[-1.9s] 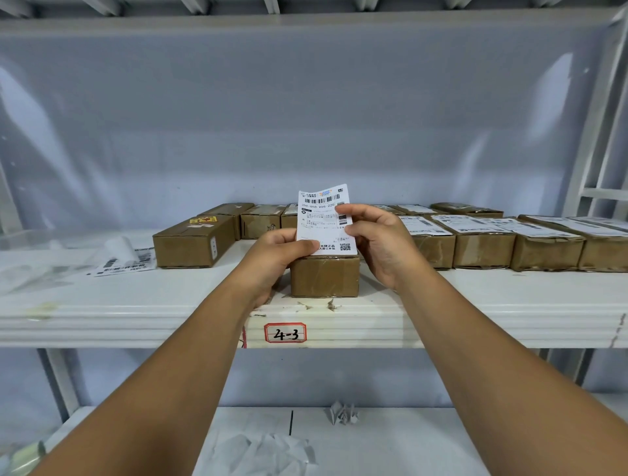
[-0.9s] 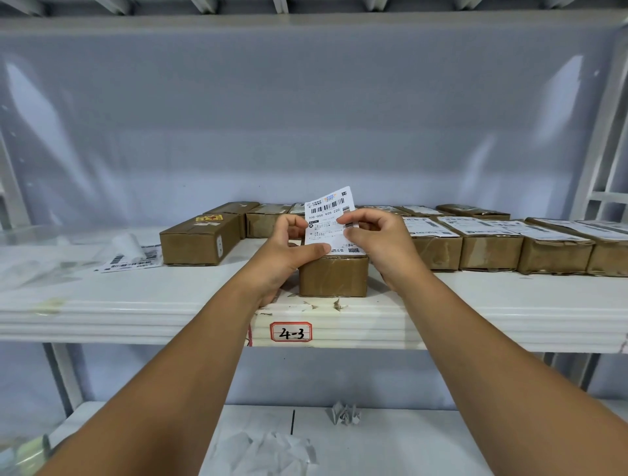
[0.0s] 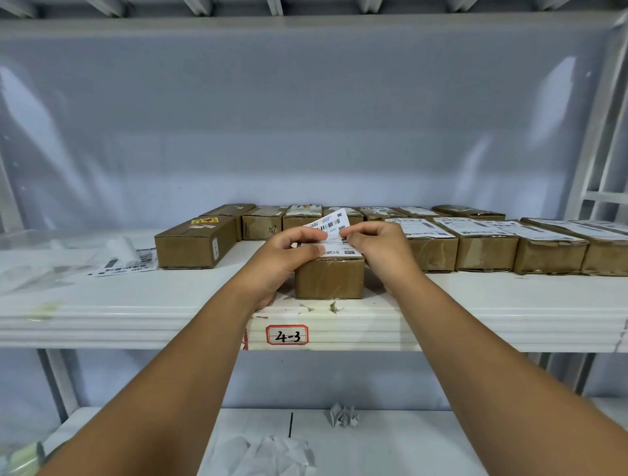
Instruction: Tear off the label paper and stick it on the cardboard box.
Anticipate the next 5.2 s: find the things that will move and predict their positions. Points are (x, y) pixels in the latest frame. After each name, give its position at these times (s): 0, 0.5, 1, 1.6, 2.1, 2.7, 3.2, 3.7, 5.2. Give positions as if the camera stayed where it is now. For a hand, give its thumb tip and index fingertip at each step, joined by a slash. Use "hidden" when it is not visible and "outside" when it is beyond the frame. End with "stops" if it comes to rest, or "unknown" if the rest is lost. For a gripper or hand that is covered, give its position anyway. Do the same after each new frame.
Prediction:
brown taped cardboard box: (329, 271) (330, 269) (328, 268) (322, 274) (326, 271) (327, 263) (341, 257) (371, 249) (365, 246)
white printed shipping label: (332, 235) (331, 243) (327, 243) (318, 248) (321, 246) (327, 242) (340, 236) (368, 230) (364, 228)
left hand: (325, 245)/(331, 236) (324, 246)/(332, 243) (303, 226)/(318, 225) (291, 238)/(297, 228) (294, 238)/(303, 229) (340, 264)/(337, 234) (347, 251)/(338, 229) (372, 257)/(350, 221) (221, 238)/(185, 207)
right hand: (349, 237)/(336, 235) (355, 235)/(339, 233) (355, 239)/(338, 229) (333, 241)/(322, 234) (339, 236)/(328, 231) (352, 229)/(343, 229) (407, 237)/(401, 228) (421, 240)/(427, 224) (264, 256)/(253, 240)

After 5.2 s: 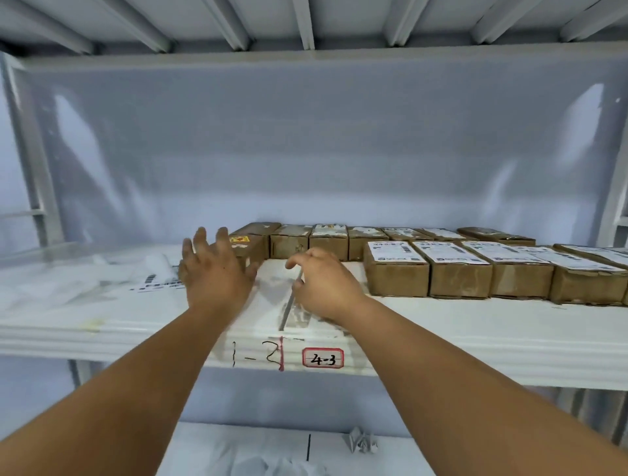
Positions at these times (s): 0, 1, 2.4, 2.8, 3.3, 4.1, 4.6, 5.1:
cardboard box with yellow sticker: (234, 255) (292, 280) (289, 278) (290, 278) (295, 271) (294, 276) stops
white printed shipping label: (160, 268) (160, 268) (195, 256) (136, 239) (270, 226) (299, 235) (292, 236) (279, 254)
left hand: (254, 258)/(222, 228) (282, 266)/(281, 253) (167, 274)/(171, 278) (115, 270)/(128, 260) (229, 238)/(243, 219) (281, 256)/(279, 242) (273, 256)/(274, 245) (275, 256)/(278, 250)
right hand: (296, 277)/(286, 261) (297, 250)/(290, 253) (286, 252)/(284, 253) (286, 251)/(284, 250) (305, 237)/(306, 244) (286, 250)/(282, 258) (283, 253)/(282, 255) (279, 256)/(277, 258)

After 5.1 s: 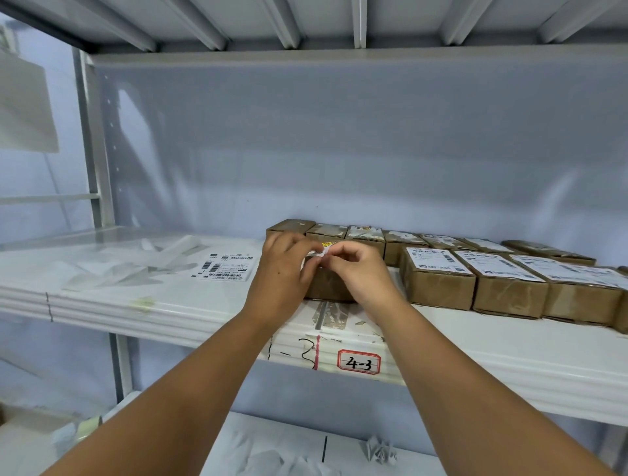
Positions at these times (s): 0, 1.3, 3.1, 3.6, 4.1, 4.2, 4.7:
white printed shipping label: (319, 252) (277, 238) hidden (261, 241) (302, 249) (309, 259) (308, 257)
translucent label backing paper: hidden (360, 239) (160, 240) (190, 292) stops
left hand: (315, 254)/(318, 248) (231, 252)/(238, 240) unknown
right hand: (320, 255)/(319, 257) (403, 251)/(396, 240) (154, 251)/(139, 243) (260, 189)/(251, 184) (335, 205)/(331, 229) (318, 216)/(320, 228) (302, 246)/(303, 240)

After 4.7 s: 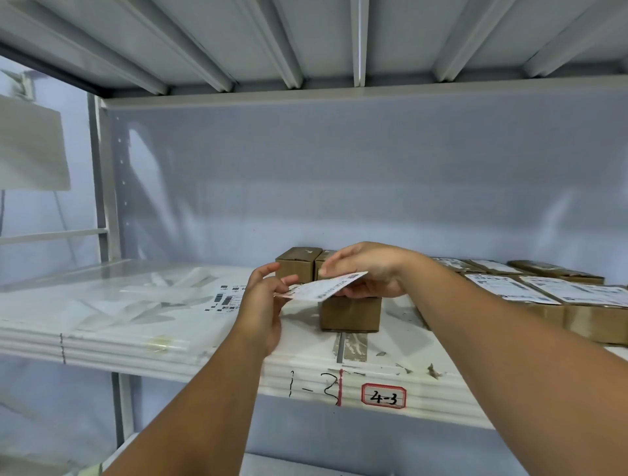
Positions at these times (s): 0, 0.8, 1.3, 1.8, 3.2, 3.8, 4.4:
cardboard box with yellow sticker: (350, 308) (350, 308) (365, 305) (368, 311) (368, 316) stops
white printed shipping label: (323, 288) (379, 246) (375, 255) (373, 254) (366, 268) (368, 268) (368, 273)
left hand: (283, 292)/(283, 265) (304, 258)/(313, 268) (355, 253)/(362, 258) (354, 258)/(347, 260) (340, 277)/(359, 275) (351, 285)/(362, 280) (357, 290)/(363, 282)
right hand: (318, 277)/(318, 271) (390, 260)/(389, 243) (386, 268)/(380, 257) (384, 270)/(379, 258) (383, 279)/(373, 266) (384, 278)/(374, 265) (375, 286)/(369, 271)

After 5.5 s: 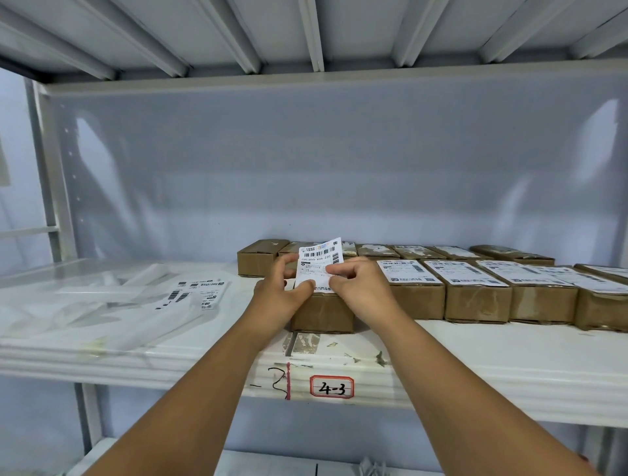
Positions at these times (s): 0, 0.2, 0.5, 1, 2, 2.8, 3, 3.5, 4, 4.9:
white printed shipping label: (319, 266) (320, 266) (321, 269) (322, 276) (319, 273) (320, 282) (323, 284) (321, 286) (318, 282) (323, 279)
left hand: (314, 277)/(303, 253) (310, 278)/(315, 267) (310, 276)/(323, 271) (311, 277)/(317, 265) (330, 285)/(320, 264) (316, 274)/(335, 277) (316, 282)/(338, 279) (323, 273)/(327, 270) (325, 277)/(308, 256) (332, 304)/(319, 274)
right hand: (329, 277)/(323, 266) (331, 275)/(325, 266) (333, 275)/(327, 269) (335, 275)/(323, 271) (342, 278)/(328, 255) (339, 285)/(321, 271) (337, 284)/(325, 261) (339, 288)/(321, 268) (329, 281)/(320, 270) (339, 274)/(333, 271)

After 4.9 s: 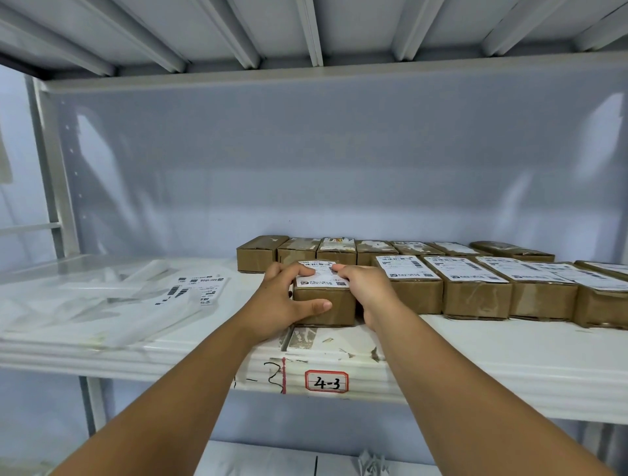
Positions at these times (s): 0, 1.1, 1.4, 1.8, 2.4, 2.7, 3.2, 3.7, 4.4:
cardboard box with yellow sticker: (324, 295) (336, 283) (347, 283) (351, 282) stops
white printed shipping label: (321, 275) (340, 262) (348, 260) (350, 260) stops
brown cardboard box with label residue: (261, 253) (261, 253) (261, 253) (261, 253) (261, 253) (261, 253) (266, 251) (262, 242) (263, 231)
left hand: (329, 300)/(317, 270) (318, 292)/(328, 262) (334, 306)/(334, 286) (328, 293)/(325, 294) (284, 278)/(292, 272) (249, 264)/(259, 258) (279, 255)/(259, 244) (272, 251)/(253, 238) (259, 223)/(243, 217)
right hand: (337, 270)/(330, 268) (336, 279)/(327, 262) (338, 279)/(325, 266) (346, 282)/(324, 263) (311, 282)/(292, 271) (274, 275)/(266, 258) (270, 271)/(265, 260) (267, 271)/(262, 263) (274, 219)/(259, 239)

